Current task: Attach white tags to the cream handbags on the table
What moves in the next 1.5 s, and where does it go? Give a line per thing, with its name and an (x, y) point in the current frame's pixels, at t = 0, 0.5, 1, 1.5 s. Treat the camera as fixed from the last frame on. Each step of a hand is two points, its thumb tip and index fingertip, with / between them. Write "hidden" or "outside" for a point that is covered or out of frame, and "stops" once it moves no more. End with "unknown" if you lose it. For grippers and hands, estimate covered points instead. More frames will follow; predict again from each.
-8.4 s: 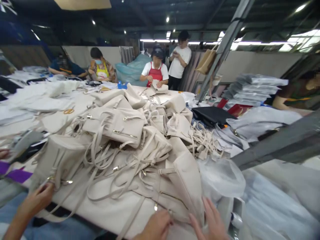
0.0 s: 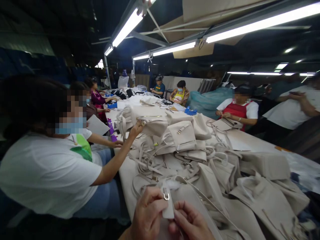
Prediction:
cream handbag with hanging tag: (185, 203) (175, 211) (183, 213) (180, 215)
left hand: (159, 206)/(170, 210) (155, 213)/(159, 211) (162, 234)/(163, 228) (170, 232)/(169, 230)
right hand: (174, 209)/(172, 217) (165, 225)/(163, 226) (160, 231)/(163, 225) (173, 232)/(179, 238)

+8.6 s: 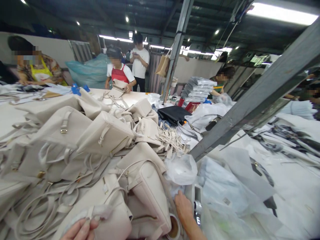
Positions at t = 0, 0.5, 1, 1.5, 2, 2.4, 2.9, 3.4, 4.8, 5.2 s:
white translucent wrapping sheet: (176, 192) (175, 197) (181, 204) outside outside outside outside outside outside outside
right hand: (176, 199)/(176, 200) (178, 196)/(180, 202) (185, 203)/(184, 194) outside/(108, 224) outside/(97, 213) outside/(84, 225) outside/(103, 223) outside/(97, 229) outside outside

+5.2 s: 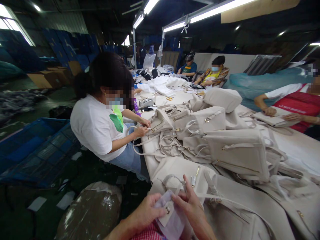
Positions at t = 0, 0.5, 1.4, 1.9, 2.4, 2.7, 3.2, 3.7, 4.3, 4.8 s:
cream handbag with hanging tag: (180, 180) (181, 180) (184, 180) (186, 181) (184, 190) (183, 197) (184, 201) (182, 198) (180, 200) (178, 202)
white translucent wrapping sheet: (170, 215) (171, 213) (181, 214) (204, 220) (194, 238) outside outside outside outside outside
left hand: (168, 214)/(167, 207) (161, 214)/(163, 214) (185, 210)/(189, 208) (202, 215)/(201, 211) (191, 233)/(188, 228) outside/(186, 233) outside/(193, 232) (185, 232)/(189, 229) outside/(173, 224) (164, 227)/(160, 232)
right hand: (172, 191)/(184, 177) (178, 187)/(187, 177) (198, 191)/(196, 181) (207, 237)/(206, 220) outside/(195, 239) outside outside outside outside/(178, 237) (166, 226)/(166, 230)

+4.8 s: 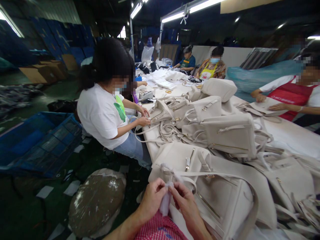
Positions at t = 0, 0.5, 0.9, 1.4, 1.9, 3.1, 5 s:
cream handbag with hanging tag: (179, 169) (179, 169) (179, 169) (179, 168) (179, 169) (179, 169) (179, 159)
white translucent wrapping sheet: (165, 200) (163, 205) (161, 203) (162, 199) (162, 193) (162, 197) (168, 173)
left hand: (167, 187)/(165, 192) (165, 188)/(161, 193) (165, 190)/(160, 192) (163, 187)/(160, 194) (161, 191)/(159, 195) (168, 190)/(166, 190) (175, 171)/(171, 174)
right hand: (170, 185)/(169, 190) (163, 188)/(164, 191) (167, 177)/(164, 181) (165, 184)/(167, 174) (166, 184)/(168, 173) (168, 182)/(170, 175) (188, 202)/(186, 216)

